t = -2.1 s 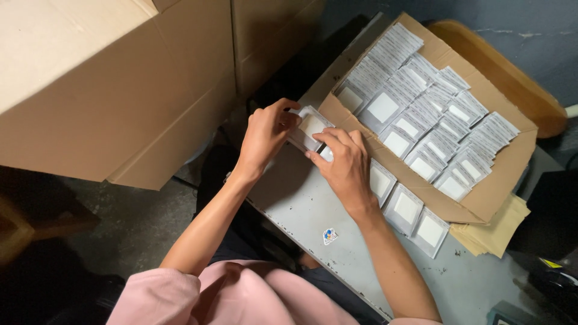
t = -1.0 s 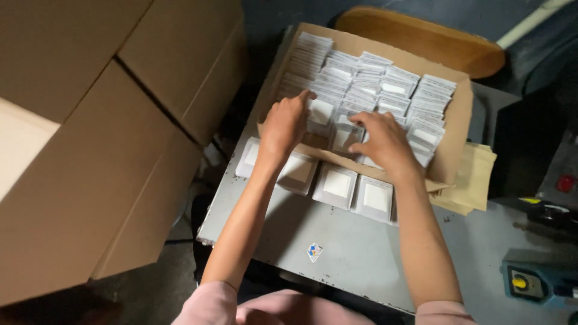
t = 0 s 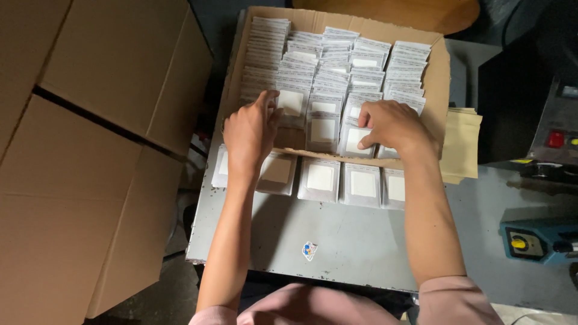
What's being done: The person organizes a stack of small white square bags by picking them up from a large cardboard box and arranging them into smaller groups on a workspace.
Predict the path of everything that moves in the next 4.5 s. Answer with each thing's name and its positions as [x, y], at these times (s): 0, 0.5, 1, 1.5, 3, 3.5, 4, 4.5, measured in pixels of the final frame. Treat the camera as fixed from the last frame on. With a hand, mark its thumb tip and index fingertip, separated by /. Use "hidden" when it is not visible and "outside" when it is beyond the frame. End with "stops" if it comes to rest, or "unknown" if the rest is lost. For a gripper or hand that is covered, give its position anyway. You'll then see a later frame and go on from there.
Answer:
stack of white square bags: [358, 141] [358, 136] [322, 101] [307, 120] [296, 97] [292, 89] [292, 86] [295, 94]
left hand: [275, 115]/[275, 98] [279, 115]/[277, 99] [307, 114]/[297, 116] [299, 112]/[295, 117] [301, 123]/[289, 101] [287, 105]/[286, 103] [292, 105]/[285, 95] [274, 98]/[284, 107]
right hand: [364, 148]/[364, 130] [364, 154]/[367, 136] [315, 108]/[323, 95] [303, 104]/[306, 104] [298, 110]/[304, 98] [304, 108]/[308, 87] [310, 96]/[309, 86] [322, 90]/[317, 98]

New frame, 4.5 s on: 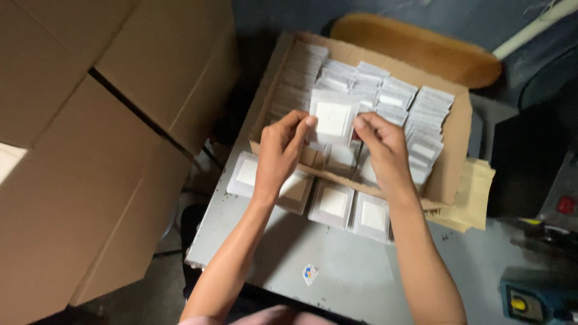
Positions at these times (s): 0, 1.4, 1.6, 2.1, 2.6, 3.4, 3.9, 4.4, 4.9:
stack of white square bags: [332, 118] [337, 134] [330, 146] [335, 141] [330, 134] [333, 122] [327, 115] stops
left hand: [313, 119]/[319, 128] [332, 133]/[323, 134] [327, 132]/[316, 138] [329, 138]/[316, 147] [328, 130]/[316, 140] [327, 133]/[315, 141] [319, 118]/[313, 128] [314, 116]/[312, 121] [327, 133]/[296, 87]
right hand: [358, 119]/[351, 125] [339, 133]/[342, 130] [333, 130]/[332, 132] [347, 115]/[344, 123] [338, 123]/[336, 125] [357, 112]/[354, 118] [332, 138]/[342, 123] [327, 146]/[334, 132] [344, 125]/[342, 123]

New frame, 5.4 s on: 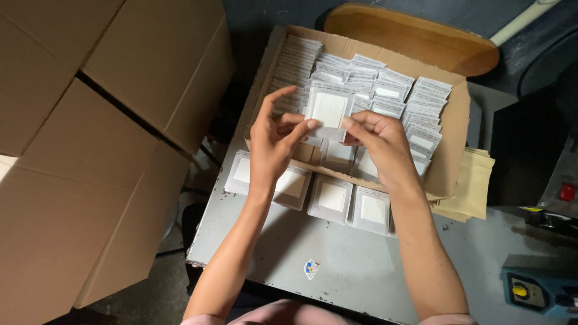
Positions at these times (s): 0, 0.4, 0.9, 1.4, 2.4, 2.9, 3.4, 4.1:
stack of white square bags: [329, 110] [341, 110] [345, 108] [340, 117] [340, 116] [305, 175] [290, 184] [288, 190]
left hand: [320, 123]/[295, 87] [318, 125]/[310, 94] [320, 130]/[310, 104] [323, 127]/[322, 130] [316, 136]/[311, 122] [274, 199]/[273, 194] [259, 209]/[265, 200] [259, 201]/[265, 188]
right hand: [344, 118]/[342, 124] [350, 115]/[351, 115] [355, 113]/[357, 114] [349, 117]/[352, 119] [336, 129]/[336, 108] [313, 194]/[332, 183] [296, 201]/[306, 196] [281, 220]/[288, 205]

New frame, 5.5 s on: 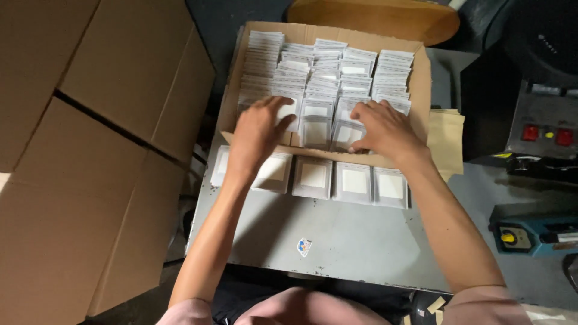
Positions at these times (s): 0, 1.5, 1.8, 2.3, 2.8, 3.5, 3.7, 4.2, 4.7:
stack of white square bags: [348, 135] [346, 120] [348, 117] [322, 103] [323, 105] [311, 88] [309, 83] [305, 77] [304, 87]
left hand: [291, 118]/[293, 105] [317, 124]/[317, 113] [319, 126]/[317, 113] [317, 106]/[309, 95] [319, 113]/[303, 84] [297, 88]/[293, 84] [301, 93]/[290, 80] [296, 86]/[281, 69] [290, 90]/[288, 83]
right hand: [354, 151]/[356, 122] [357, 125]/[357, 106] [359, 123]/[358, 103] [323, 111]/[329, 91] [324, 93]/[329, 88] [312, 90]/[314, 89] [311, 85]/[313, 79] [310, 89]/[315, 80] [316, 84]/[314, 86]

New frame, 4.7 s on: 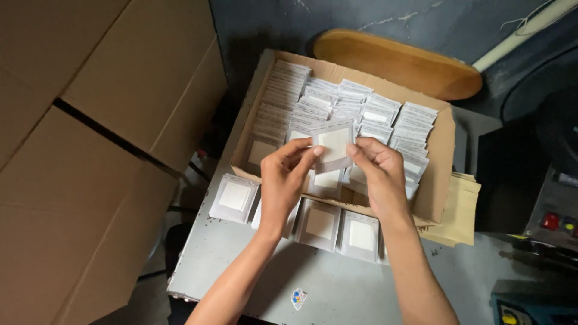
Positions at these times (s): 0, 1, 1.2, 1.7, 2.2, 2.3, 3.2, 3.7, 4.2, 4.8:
stack of white square bags: [333, 145] [334, 174] [328, 167] [326, 175] [337, 161] [335, 158] [343, 155] [333, 139] [336, 134] [319, 138]
left hand: [321, 150]/[318, 140] [327, 153]/[331, 164] [314, 147]/[322, 161] [321, 155]/[326, 146] [338, 164]/[329, 161] [332, 157]/[323, 158] [342, 172]/[333, 170] [329, 155]/[322, 158] [334, 160]/[323, 157] [314, 145]/[308, 133]
right hand: [347, 145]/[344, 145] [331, 156]/[335, 151] [347, 144]/[344, 146] [333, 170]/[328, 161] [351, 146]/[352, 151] [352, 143]/[354, 150] [362, 133]/[358, 145] [327, 158]/[337, 142] [347, 148]/[345, 135] [336, 154]/[327, 144]

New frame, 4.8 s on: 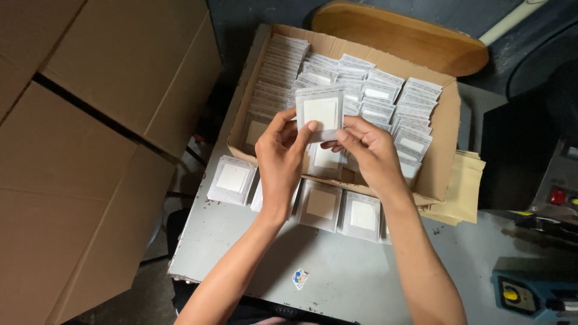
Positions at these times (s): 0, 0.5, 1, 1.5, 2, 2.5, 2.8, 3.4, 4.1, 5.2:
stack of white square bags: [320, 114] [333, 125] [335, 131] [336, 130] [349, 122] [338, 117] [338, 112] [333, 123] [335, 125] [345, 120]
left hand: [315, 121]/[308, 109] [314, 125]/[311, 115] [333, 136]/[310, 108] [335, 139]/[312, 105] [347, 150]/[325, 117] [334, 133]/[327, 126] [335, 139]/[318, 117] [318, 122]/[320, 129] [326, 127]/[324, 128] [329, 152]/[348, 123]
right hand: [337, 131]/[328, 122] [335, 126]/[338, 116] [344, 131]/[359, 98] [335, 132]/[355, 89] [353, 122]/[371, 90] [337, 135]/[355, 94] [348, 126]/[361, 97] [353, 122]/[347, 130] [350, 123]/[349, 130] [357, 115]/[358, 110]

